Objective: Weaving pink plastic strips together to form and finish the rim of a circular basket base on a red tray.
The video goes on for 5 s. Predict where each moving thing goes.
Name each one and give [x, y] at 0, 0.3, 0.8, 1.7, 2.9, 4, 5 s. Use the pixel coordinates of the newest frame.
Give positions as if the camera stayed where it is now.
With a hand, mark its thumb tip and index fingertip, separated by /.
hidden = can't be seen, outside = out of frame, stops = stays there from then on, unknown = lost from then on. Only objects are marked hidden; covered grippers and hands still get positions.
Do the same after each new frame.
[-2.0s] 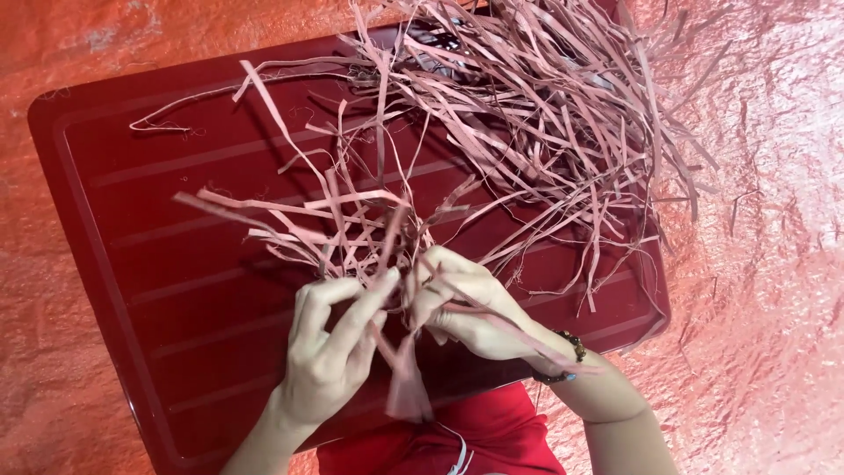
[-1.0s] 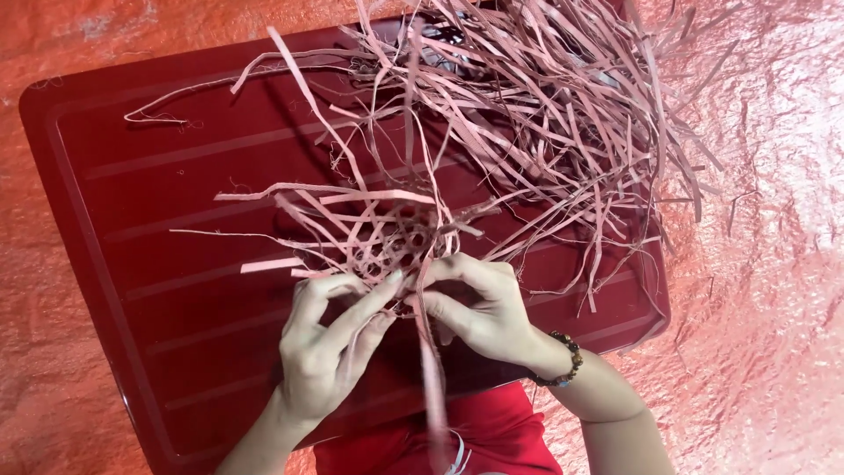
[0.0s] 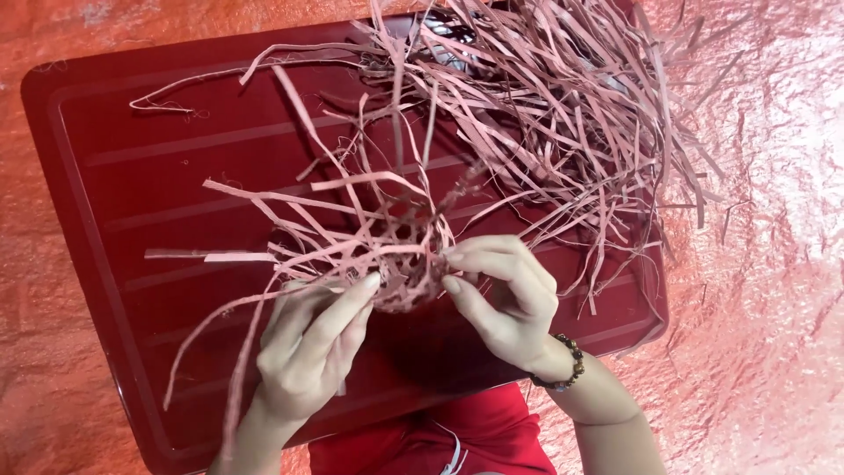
small pink woven basket: [394, 259] [404, 263] [403, 259] [393, 255] [389, 255] [371, 266] [386, 255]
left hand: [368, 303]/[363, 282] [388, 314]/[393, 295] [404, 323]/[371, 309] [390, 310]/[389, 288] [380, 323]/[382, 298] [387, 312]/[364, 303] [362, 272]/[391, 262]
right hand: [448, 275]/[455, 264] [437, 322]/[455, 290] [432, 305]/[438, 302] [444, 285]/[454, 287] [414, 310]/[413, 295] [427, 304]/[425, 298] [448, 252]/[471, 247]

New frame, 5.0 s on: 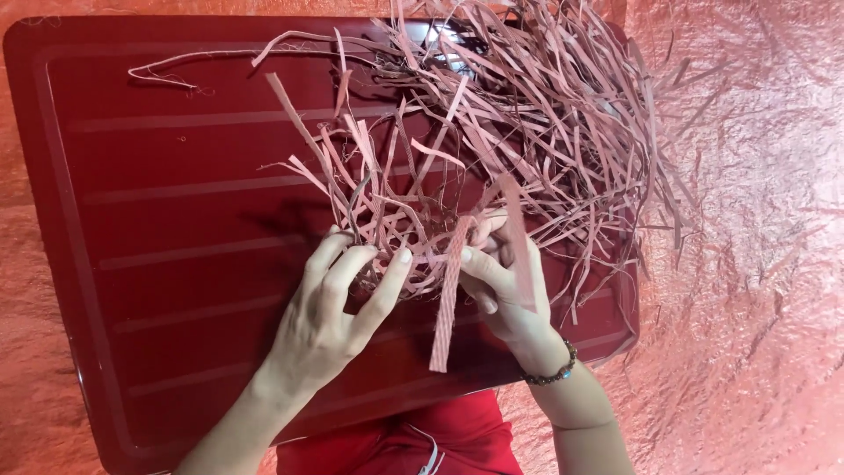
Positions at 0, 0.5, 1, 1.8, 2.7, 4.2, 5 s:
small pink woven basket: [396, 248] [402, 250] [410, 254] [414, 251] [385, 263] [373, 271] [369, 265]
left hand: [370, 263]/[405, 253] [364, 261]/[401, 250] [399, 290]/[386, 246] [389, 307]/[376, 234] [395, 278]/[398, 259] [381, 281]/[380, 275] [378, 280]/[385, 284]
right hand: [457, 249]/[477, 246] [461, 251]/[489, 245] [492, 264]/[519, 249] [474, 246]/[471, 238] [433, 273]/[426, 265] [430, 279]/[413, 273] [420, 332]/[432, 323]

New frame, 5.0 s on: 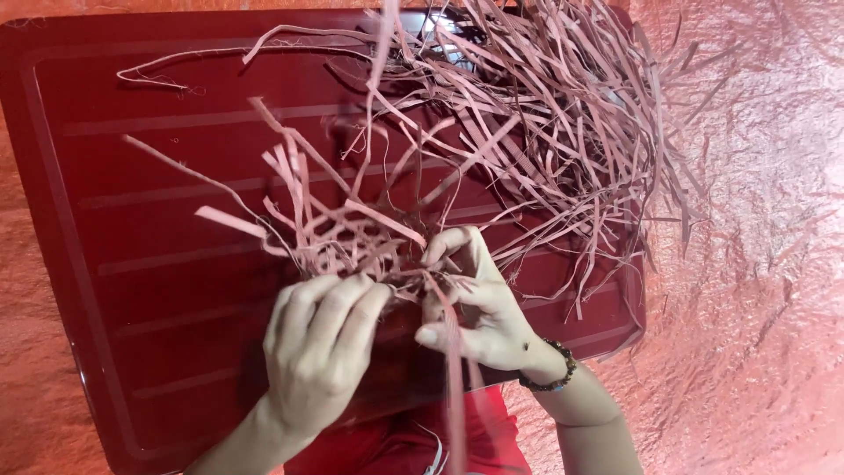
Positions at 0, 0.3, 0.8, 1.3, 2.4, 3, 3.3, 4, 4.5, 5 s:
small pink woven basket: [367, 267] [359, 262] [372, 266] [372, 270] [369, 267] [367, 267] [369, 269] [363, 285] [373, 274] [361, 274]
left hand: [377, 283]/[383, 286] [378, 269]/[369, 269] [372, 281]/[374, 280] [388, 282]/[382, 291] [397, 310]/[368, 311] [404, 318]/[382, 320] [398, 314]/[382, 315] [387, 331]/[403, 286] [417, 283]/[388, 294] [401, 300]/[396, 300]
right hand: [420, 335]/[433, 325] [446, 297]/[421, 289] [445, 271]/[451, 255] [428, 275]/[420, 261] [419, 295]/[429, 295] [416, 301]/[415, 300] [414, 307]/[421, 301] [411, 303]/[410, 296] [428, 284]/[428, 285] [423, 284]/[426, 284]

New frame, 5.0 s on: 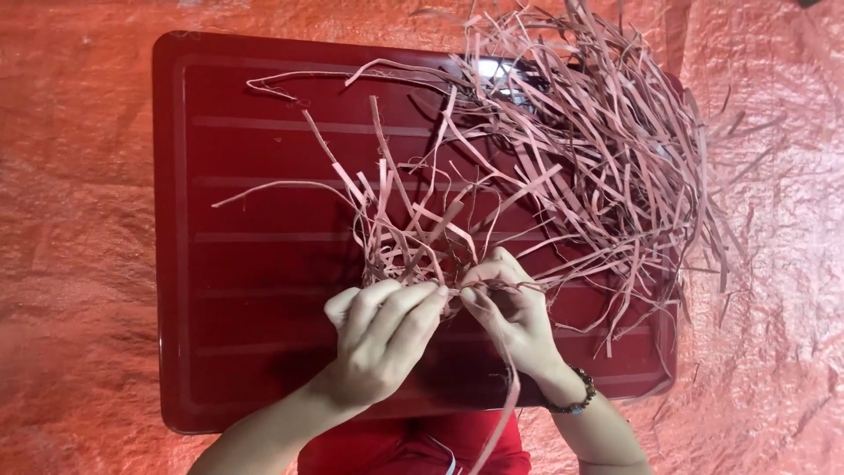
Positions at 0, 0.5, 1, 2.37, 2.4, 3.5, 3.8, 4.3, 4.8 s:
small pink woven basket: [413, 270] [415, 276] [417, 278] [431, 277] [429, 277] [426, 283] [436, 294] [439, 291] [437, 277]
left hand: [448, 296]/[444, 295] [431, 288]/[439, 278] [436, 300]/[448, 295] [449, 296]/[454, 287] [448, 298]/[451, 288] [451, 303]/[459, 297] [426, 309]/[435, 293] [462, 336]/[445, 287] [453, 306]/[448, 281]
right hand: [464, 290]/[466, 291] [470, 284]/[471, 289] [460, 291]/[457, 284] [469, 285]/[450, 283] [469, 285]/[449, 282] [460, 293]/[447, 293] [475, 300]/[460, 276] [476, 285]/[471, 281] [470, 291]/[485, 283]

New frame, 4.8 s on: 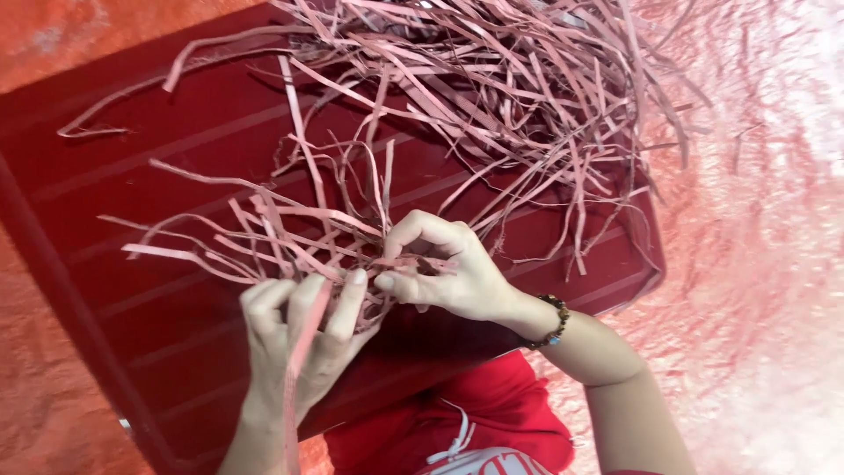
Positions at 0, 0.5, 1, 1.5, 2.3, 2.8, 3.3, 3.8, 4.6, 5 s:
small pink woven basket: [343, 274] [330, 277] [343, 267] [324, 280] [316, 274] [319, 284] [329, 277] [320, 271] [321, 282] [323, 279]
left hand: [387, 290]/[354, 277] [355, 280]/[335, 266] [372, 310]/[329, 246] [360, 302]/[329, 262] [344, 303]/[341, 274] [367, 308]/[344, 283] [374, 303]/[365, 287] [398, 343]/[328, 332] [326, 292]/[314, 287] [332, 287]/[314, 286]
right hand: [378, 280]/[394, 264] [380, 293]/[380, 284] outside/[311, 409] [367, 241]/[364, 230] [360, 259]/[366, 255] [355, 285]/[358, 274] [362, 282]/[366, 279] [391, 253]/[393, 247] [372, 274]/[379, 272] [372, 272]/[376, 269]

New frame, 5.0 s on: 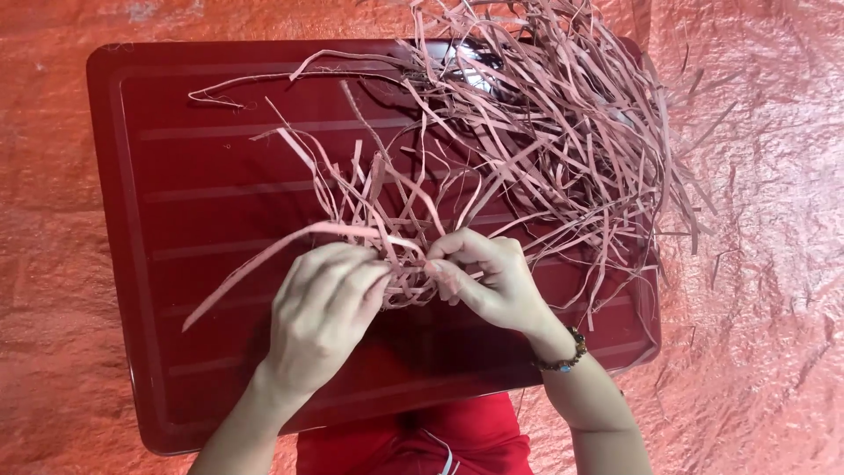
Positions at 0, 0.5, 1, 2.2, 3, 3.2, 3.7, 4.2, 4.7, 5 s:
small pink woven basket: [386, 264] [376, 269] [358, 269] [377, 266] [386, 270] [393, 273] [389, 269] [412, 252] [408, 273] [378, 265]
left hand: [390, 274]/[381, 266] [296, 230]/[336, 215] [290, 232]/[329, 212] [355, 289]/[287, 220] [393, 318]/[314, 227] [416, 312]/[328, 221] [399, 322]/[315, 212] [349, 311]/[314, 207] [379, 295]/[367, 267] [375, 276]/[373, 243]
right hand: [430, 268]/[432, 268] [412, 311]/[406, 312] [418, 314]/[431, 231] [446, 258]/[423, 202] [439, 286]/[429, 216] [426, 298]/[441, 261] [426, 304]/[447, 285] [465, 293]/[476, 271] [452, 265]/[425, 201] [464, 254]/[473, 251]

